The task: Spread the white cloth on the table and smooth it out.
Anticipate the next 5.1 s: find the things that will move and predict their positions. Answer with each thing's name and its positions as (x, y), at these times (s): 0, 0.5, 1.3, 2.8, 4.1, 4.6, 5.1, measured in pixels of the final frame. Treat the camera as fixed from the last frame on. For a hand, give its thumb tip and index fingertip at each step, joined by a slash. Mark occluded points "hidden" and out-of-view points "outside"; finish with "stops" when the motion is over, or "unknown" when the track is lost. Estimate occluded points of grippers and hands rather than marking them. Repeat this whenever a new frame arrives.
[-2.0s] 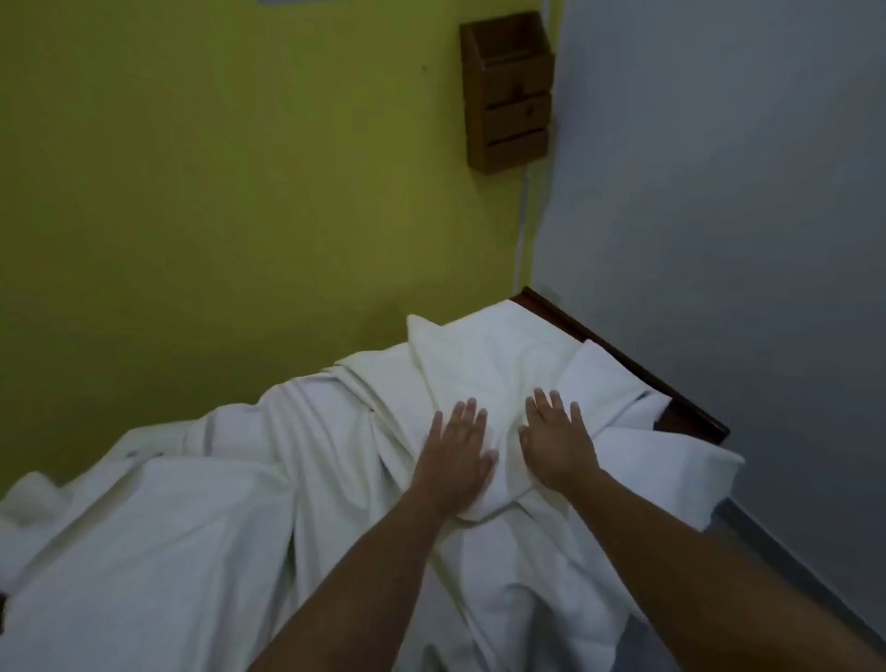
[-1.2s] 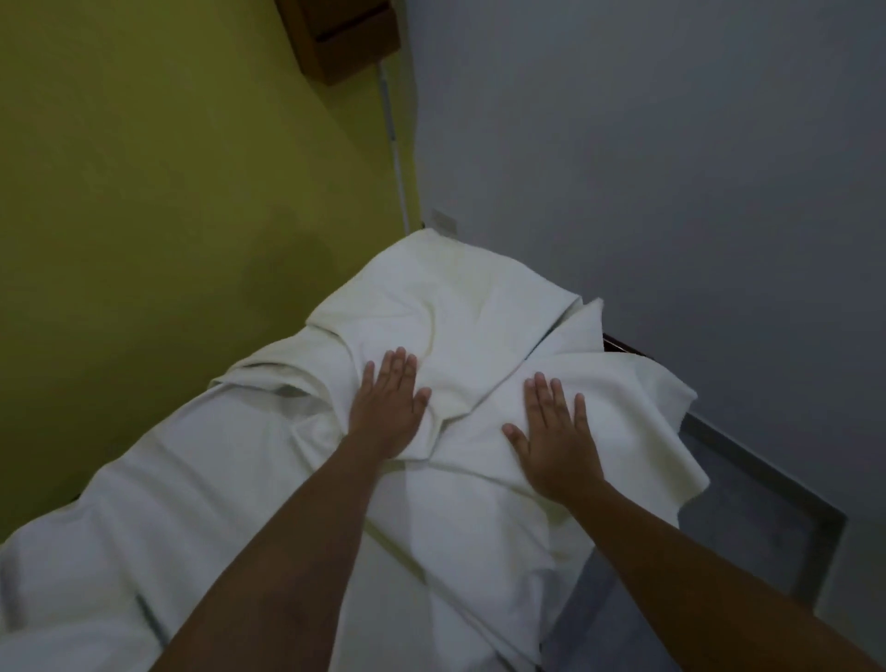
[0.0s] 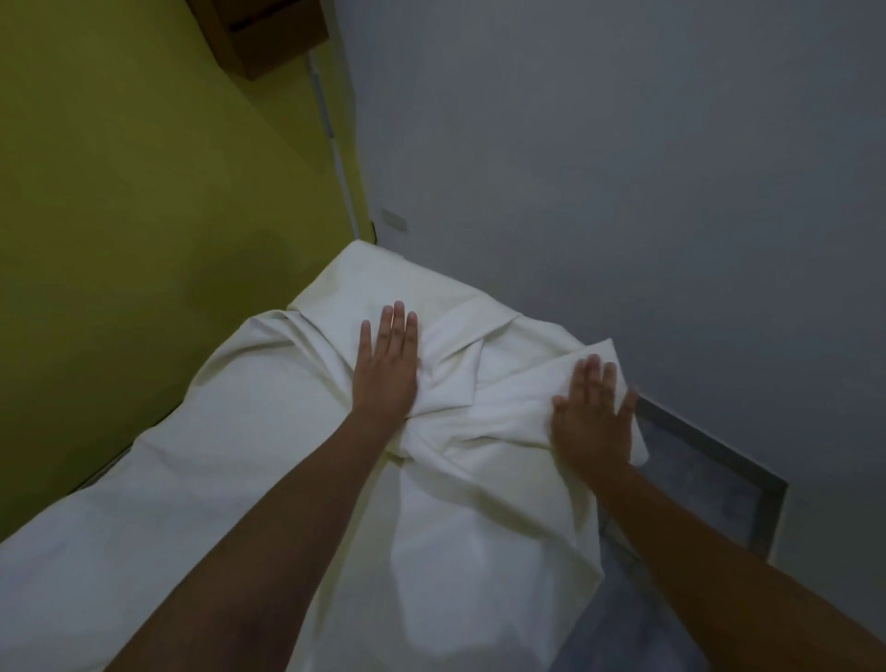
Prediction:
white tablecloth: (318, 478) (317, 478) (330, 451) (359, 444) (323, 434) (345, 429) (361, 390)
left hand: (401, 373)/(398, 328) (447, 386)/(426, 349) (456, 362)/(430, 328) (415, 279)/(377, 243) (456, 313)/(434, 288) (518, 363)/(499, 330) (603, 323)/(577, 298)
right hand: (565, 394)/(587, 364) (495, 399)/(517, 375) (546, 333)/(547, 309) (432, 337)/(445, 308) (565, 358)/(585, 342) (617, 370)/(631, 356) (709, 349)/(708, 335)

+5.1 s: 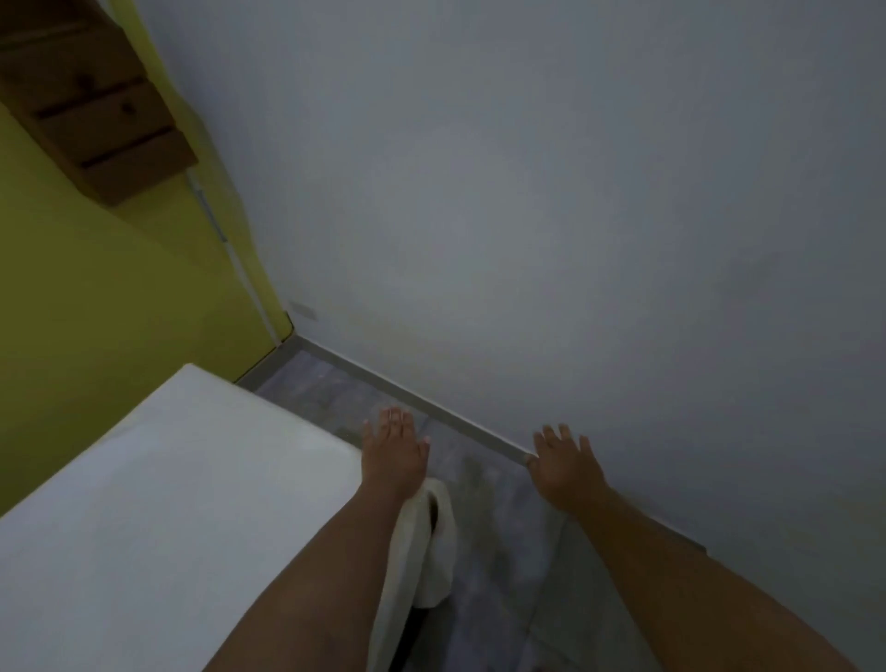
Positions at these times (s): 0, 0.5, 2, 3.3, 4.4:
white tablecloth: (194, 533) (194, 533) (194, 533) (194, 533) outside
left hand: (423, 434)/(403, 407) (439, 365)/(416, 351) (190, 300)/(160, 309) outside outside
right hand: (528, 451)/(537, 431) (489, 364)/(491, 348) (215, 270)/(207, 267) outside outside

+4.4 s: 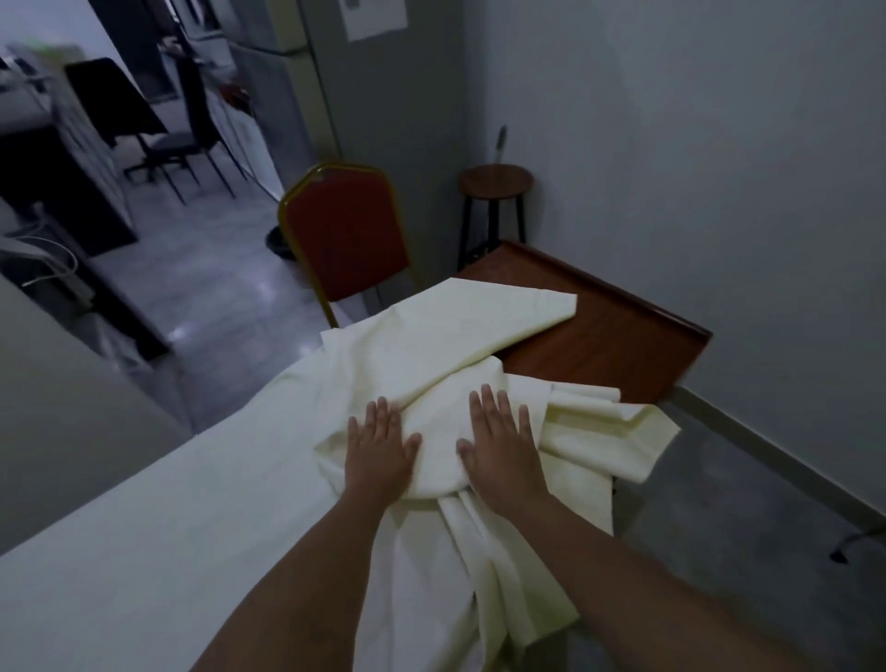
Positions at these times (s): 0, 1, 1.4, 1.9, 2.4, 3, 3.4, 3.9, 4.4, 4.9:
white tablecloth: (318, 492) (350, 467) (374, 441) (411, 452) (426, 451) (409, 430) (454, 411) (467, 412) (485, 406) (481, 406)
left hand: (415, 433)/(389, 403) (471, 422)/(456, 383) (468, 361)/(460, 336) (470, 320)/(460, 294) (512, 344)/(494, 321) (505, 331)/(489, 309) (533, 329)/(512, 310) (541, 317)/(517, 299) (542, 293)/(515, 281) (528, 275)/(506, 262)
right hand: (463, 445)/(478, 414) (513, 381)/(527, 354) (468, 440)/(484, 414) (549, 387)/(554, 371) (562, 370)/(563, 349) (580, 347)/(584, 328) (647, 361)/(660, 344) (630, 334)/(649, 317) (624, 311)/(633, 299) (575, 296)/(586, 284)

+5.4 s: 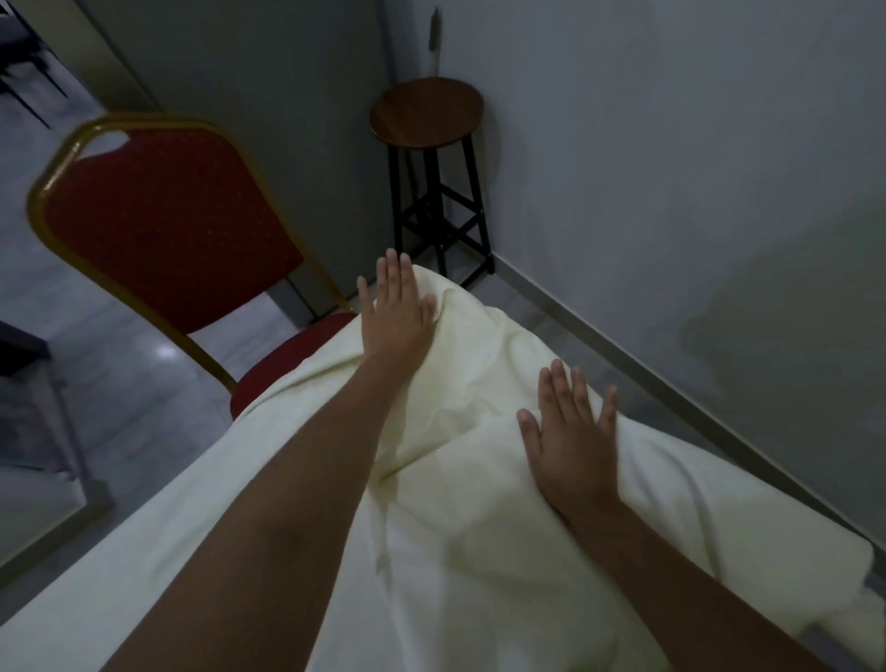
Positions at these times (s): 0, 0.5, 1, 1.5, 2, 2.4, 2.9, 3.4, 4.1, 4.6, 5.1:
white tablecloth: (401, 513) (414, 502) (413, 545) (386, 551) (418, 546) (412, 536) (433, 515) (398, 540) (437, 585) stops
left hand: (425, 291)/(397, 257) (483, 305)/(450, 273) (539, 384)/(525, 337) (591, 422)/(567, 363) (636, 419)/(617, 362) (600, 407)/(581, 356) (603, 417)/(583, 366) (598, 418)/(579, 366) (637, 398)/(592, 365) (577, 384)/(526, 378) (552, 380)/(497, 390)
right hand: (528, 409)/(550, 375) (549, 406)/(571, 370) (613, 465)/(622, 432) (714, 578)/(698, 545) (708, 501)/(715, 476) (686, 467)/(682, 453) (748, 378)/(733, 371) (659, 473)/(671, 436) (719, 419)/(717, 381) (659, 334)/(639, 299) (547, 322)/(509, 300)

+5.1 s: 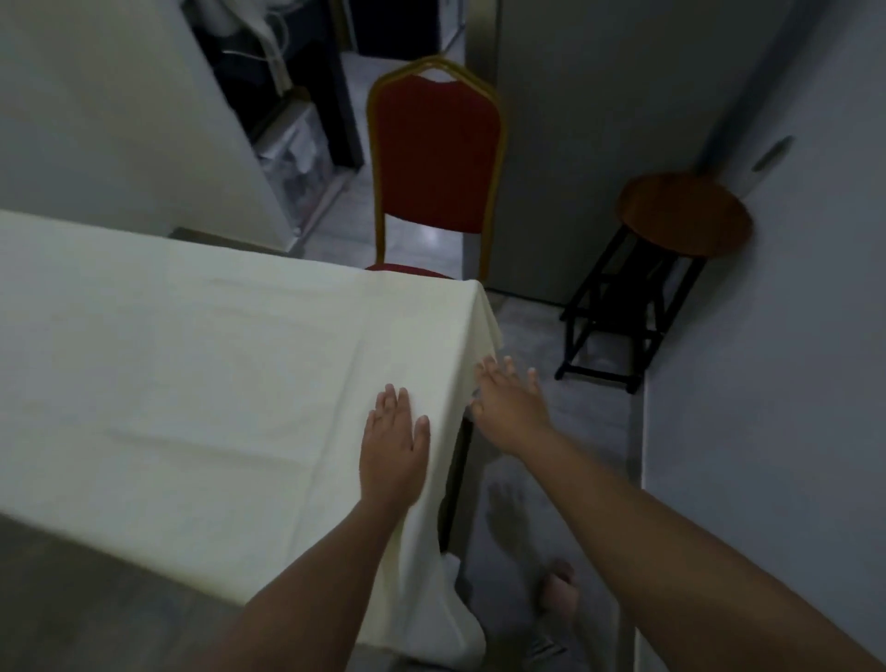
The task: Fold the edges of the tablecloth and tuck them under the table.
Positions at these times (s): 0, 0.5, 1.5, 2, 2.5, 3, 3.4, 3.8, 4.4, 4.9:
white tablecloth: (228, 402) (228, 402) (273, 372) (299, 372) (287, 380) (302, 379) (305, 373) (296, 378) (303, 368) (301, 367)
left hand: (419, 417)/(398, 387) (399, 416)/(350, 405) (423, 489)/(365, 480) (491, 520)/(428, 500) (428, 572)/(363, 563) (441, 565)/(376, 563) (431, 580)/(371, 587) (418, 587)/(363, 589) (441, 468)/(391, 468) (455, 299)/(425, 300)
right hand: (473, 391)/(479, 356) (456, 370)/(420, 333) (472, 346)/(433, 345) (526, 364)/(491, 355) (477, 302)/(441, 286) (511, 318)/(482, 295) (493, 314)/(455, 295) (484, 303)/(449, 295) (509, 296)/(490, 286) (490, 300)/(478, 309)

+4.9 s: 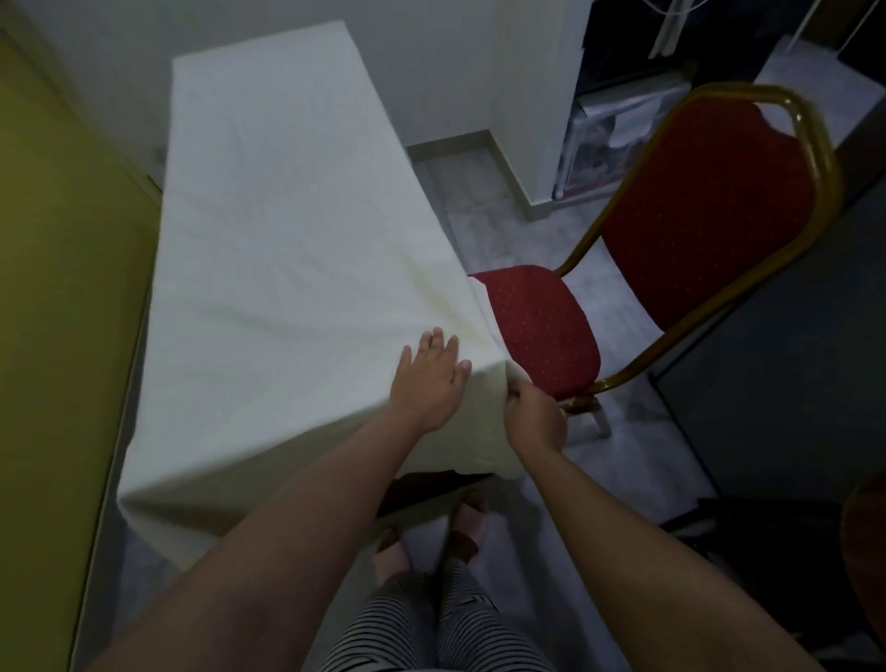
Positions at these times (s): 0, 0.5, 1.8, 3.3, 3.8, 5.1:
white tablecloth: (305, 284) (302, 278) (306, 279) (296, 290) (320, 315) (284, 312)
left hand: (462, 357)/(450, 331) (485, 337)/(481, 311) (482, 348)/(483, 323) (492, 347)/(495, 326) (491, 346)/(498, 323) (435, 367)/(444, 336)
right hand: (516, 394)/(503, 390) (532, 394)/(528, 395) (505, 412)/(493, 400) (508, 430)/(512, 419) (508, 438)/(502, 442) (491, 429)/(541, 414)

